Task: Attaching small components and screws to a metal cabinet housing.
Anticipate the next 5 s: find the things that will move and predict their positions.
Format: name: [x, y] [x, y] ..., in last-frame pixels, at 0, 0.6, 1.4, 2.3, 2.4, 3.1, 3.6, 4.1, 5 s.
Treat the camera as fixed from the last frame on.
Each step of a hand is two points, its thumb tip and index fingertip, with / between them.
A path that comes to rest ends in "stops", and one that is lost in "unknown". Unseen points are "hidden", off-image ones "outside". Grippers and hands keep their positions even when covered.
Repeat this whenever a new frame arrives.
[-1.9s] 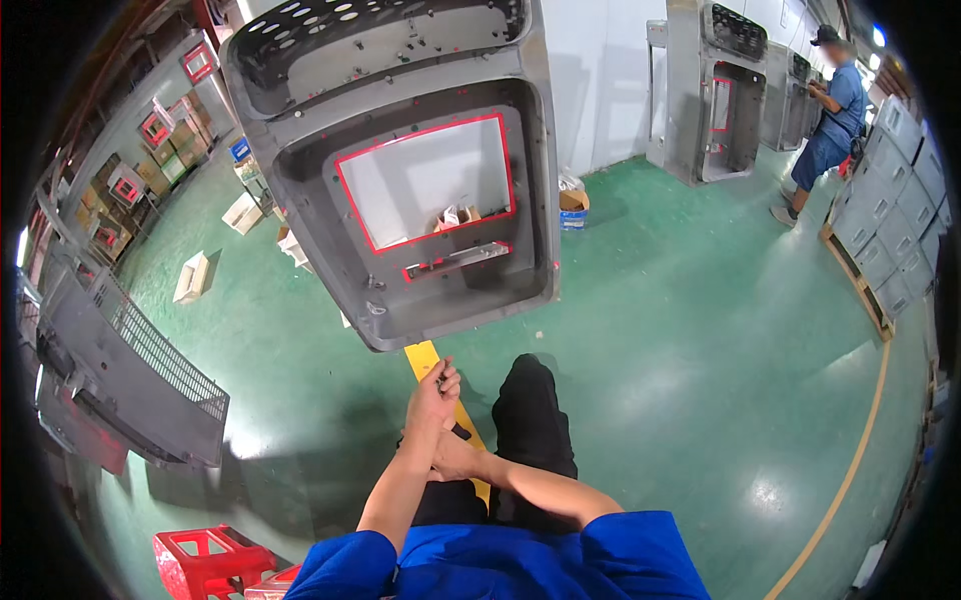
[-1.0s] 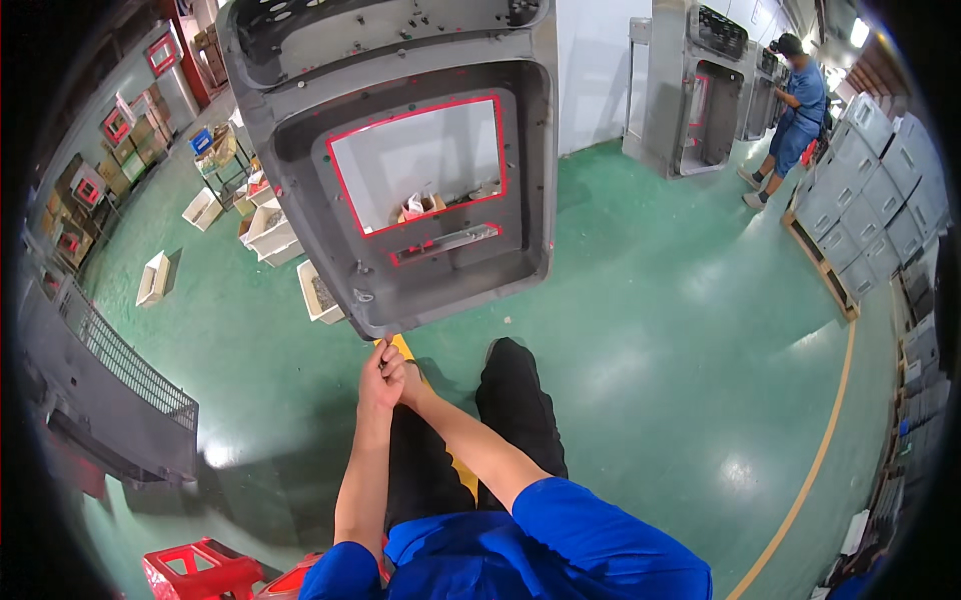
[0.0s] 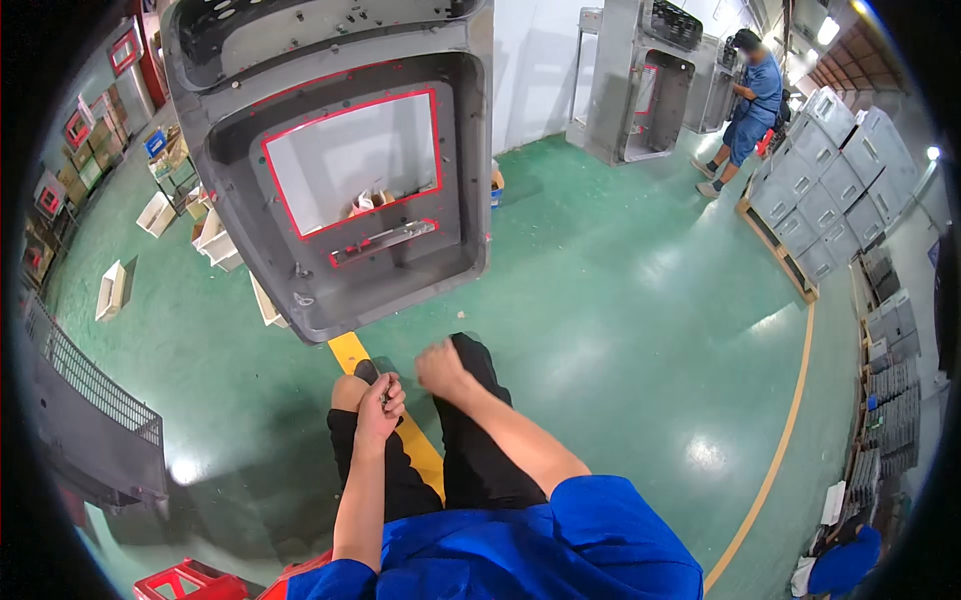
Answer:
handful of small dark metal parts: [386, 397] [426, 414] [418, 413] [428, 410] stops
left hand: [384, 375]/[394, 378] [427, 406]/[437, 405] [419, 403]/[429, 403] [429, 400]/[434, 402] stops
right hand: [425, 372]/[428, 369] [440, 360]/[448, 356] [437, 348]/[438, 347] [443, 369]/[443, 363] [441, 361]/[438, 350] [441, 377]/[447, 369] [438, 375]/[446, 360] [450, 378]/[456, 363] [450, 374]/[456, 359]

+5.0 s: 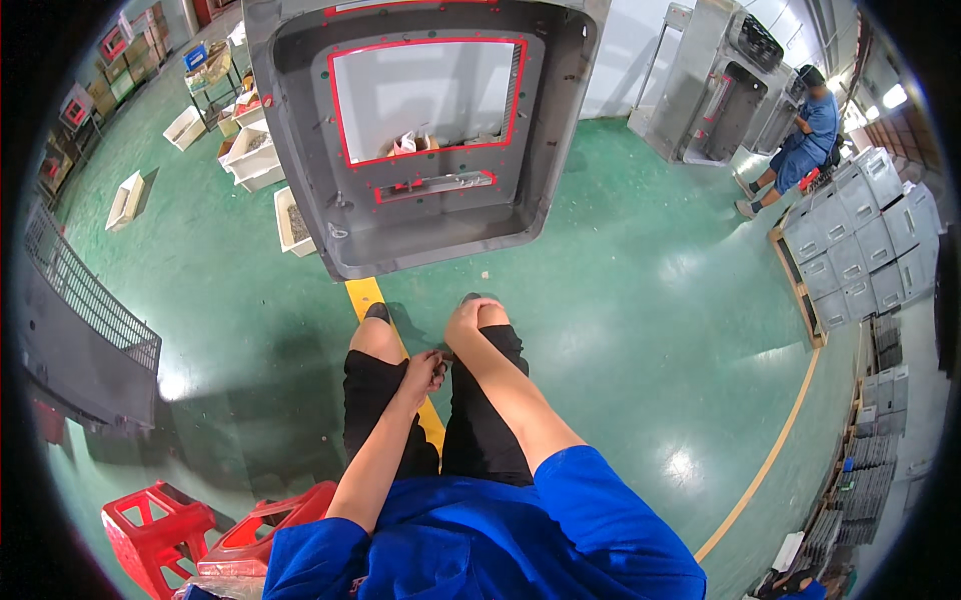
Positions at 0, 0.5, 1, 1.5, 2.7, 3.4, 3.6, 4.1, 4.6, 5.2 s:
handful of small dark metal parts: [441, 363] [438, 362] [436, 358] [437, 360] hidden hidden hidden hidden [431, 392] [398, 405]
left hand: [439, 355]/[450, 357] [437, 353]/[448, 356] [432, 348]/[446, 351] [434, 347]/[448, 349] [432, 341]/[445, 345] [456, 346]/[465, 345] [464, 353]/[474, 347] [464, 355]/[472, 359] [434, 370]/[441, 390] [396, 380]/[405, 402]
right hand: [468, 335]/[476, 321] [464, 337]/[471, 321] [463, 337]/[473, 320] [456, 333]/[467, 323] [558, 63]/[561, 65] [496, 159]/[485, 138] [458, 267]/[447, 252] [462, 355]/[459, 350] [435, 390]/[432, 374] [405, 394]/[408, 388]

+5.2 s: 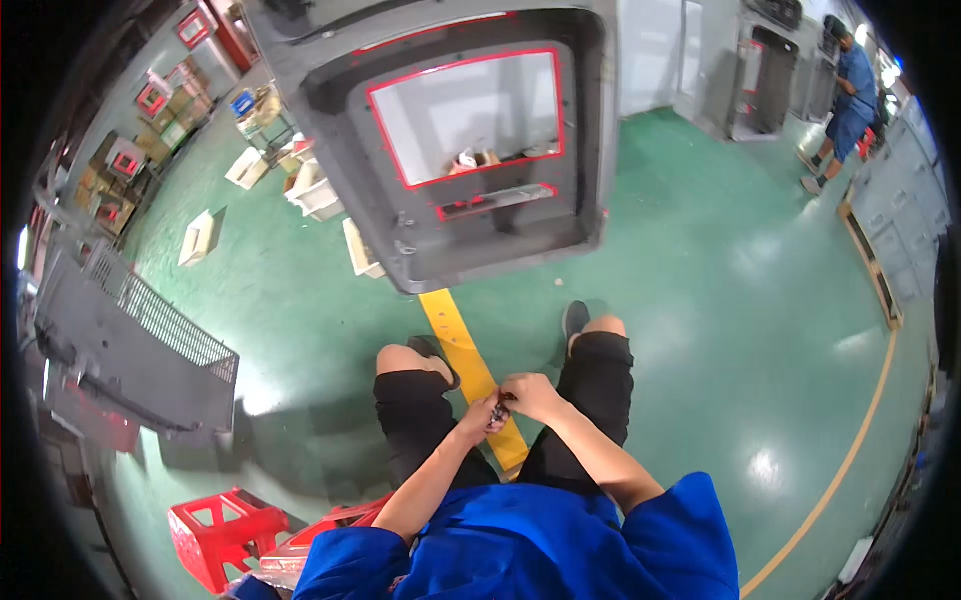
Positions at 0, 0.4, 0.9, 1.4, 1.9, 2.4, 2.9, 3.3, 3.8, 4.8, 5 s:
handful of small dark metal parts: [499, 411] [491, 414] [498, 414] [506, 415] [499, 407] [494, 405] [499, 395] [504, 396] [511, 394] [519, 385] [522, 384]
left hand: [497, 387]/[506, 408] [490, 397]/[506, 401] [499, 400]/[507, 403] [508, 401]/[513, 408] [500, 396]/[506, 401] [496, 386]/[502, 393] [501, 386]/[505, 393] [504, 382]/[510, 396] [510, 380]/[515, 392] [520, 370]/[526, 376] [518, 367]/[525, 372]
right hand: [506, 400]/[509, 393] [514, 393]/[514, 388] [513, 401]/[511, 396] [518, 402]/[517, 395] [514, 391]/[511, 389] [507, 392]/[508, 385] [506, 388]/[508, 383] [512, 378]/[513, 377] [516, 379]/[517, 381] [510, 374]/[523, 378] [516, 364]/[527, 375]

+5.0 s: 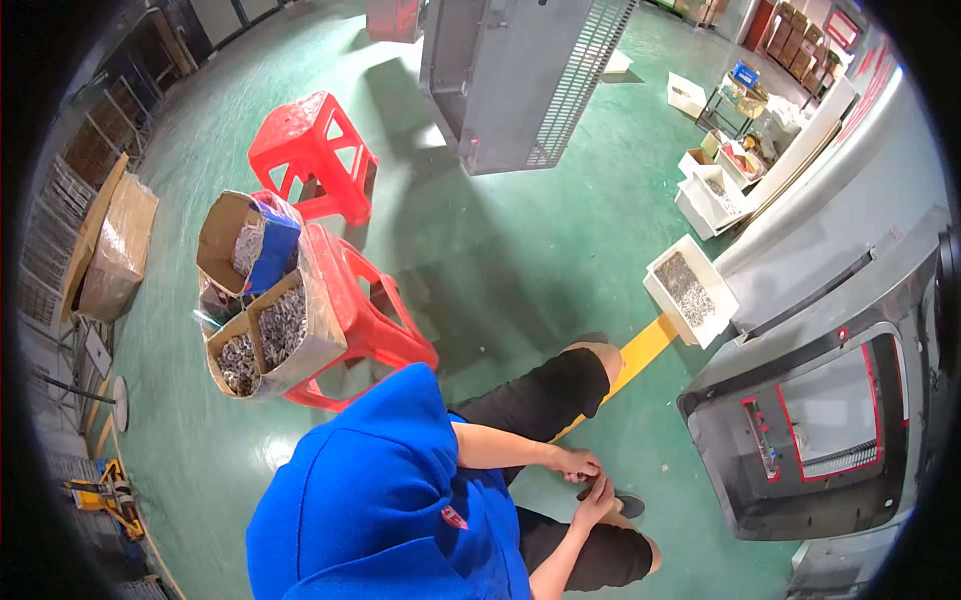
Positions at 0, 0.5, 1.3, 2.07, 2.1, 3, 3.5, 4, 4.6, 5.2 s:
handful of small dark metal parts: [584, 483] [576, 478] [563, 470] [563, 463] stops
left hand: [600, 475]/[595, 482] [590, 474]/[584, 483] [582, 465]/[570, 470] [581, 456]/[571, 462] stops
right hand: [605, 476]/[593, 486] [591, 475]/[584, 478] [587, 470]/[584, 480] [585, 465]/[584, 474] [584, 465]/[584, 473] [584, 462]/[582, 470] stops

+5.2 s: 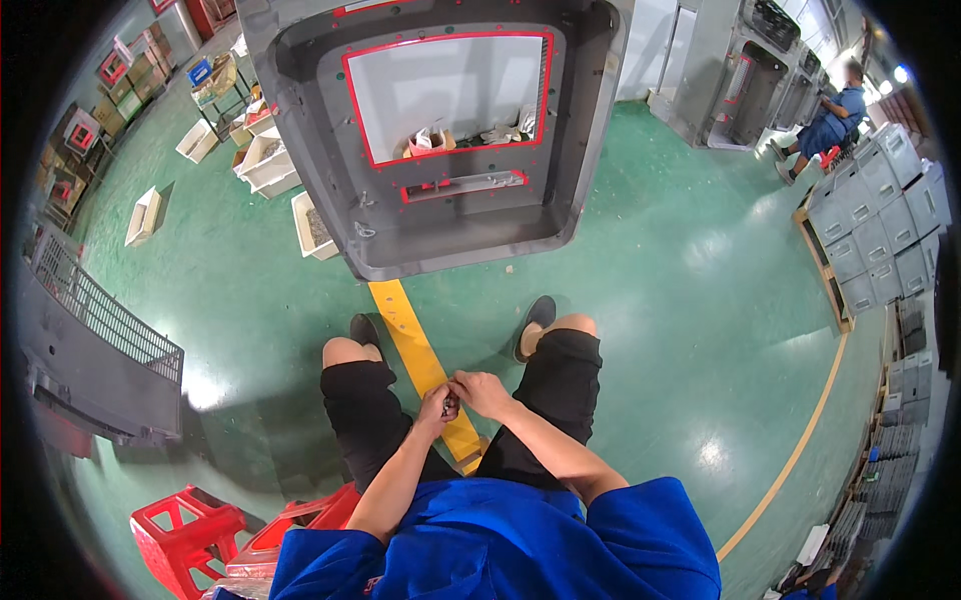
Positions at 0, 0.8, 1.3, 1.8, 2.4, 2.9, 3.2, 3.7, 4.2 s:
handful of small dark metal parts: [451, 403] [457, 403] [455, 401] [455, 401] [456, 399] [334, 515] [254, 582] hidden hidden
left hand: [447, 385]/[453, 392] [452, 382]/[455, 394] [452, 378]/[455, 393] [450, 375]/[454, 394] [456, 381]/[463, 384] [320, 407]/[332, 441] [252, 562]/[265, 579] [239, 551]/[237, 534] [454, 379]/[477, 347]
right hand: [452, 385]/[458, 383] [456, 382]/[458, 381] [457, 380]/[466, 383] [460, 374]/[467, 382] [452, 381]/[456, 381] [555, 309]/[561, 300] [554, 314]/[561, 302] [553, 335]/[564, 322] [522, 345]/[536, 330]

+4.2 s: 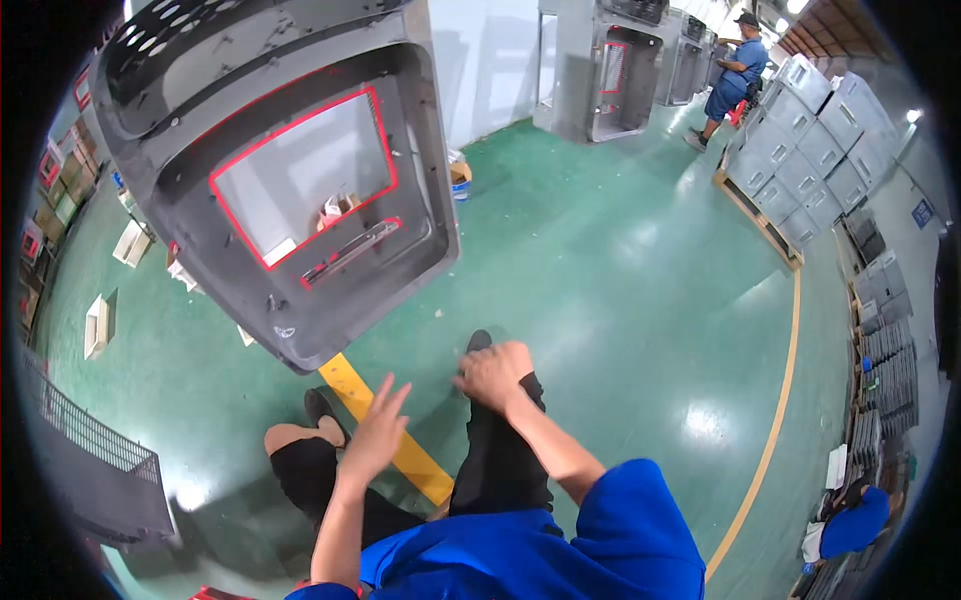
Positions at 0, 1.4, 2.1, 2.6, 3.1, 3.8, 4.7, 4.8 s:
left hand: [395, 425]/[406, 390] [294, 433]/[276, 431] [307, 436]/[292, 431] unknown
right hand: [458, 378]/[467, 361] [480, 368]/[491, 356] [490, 391]/[506, 375] [510, 383]/[519, 365] [488, 389]/[497, 371] [489, 379]/[493, 362] unknown

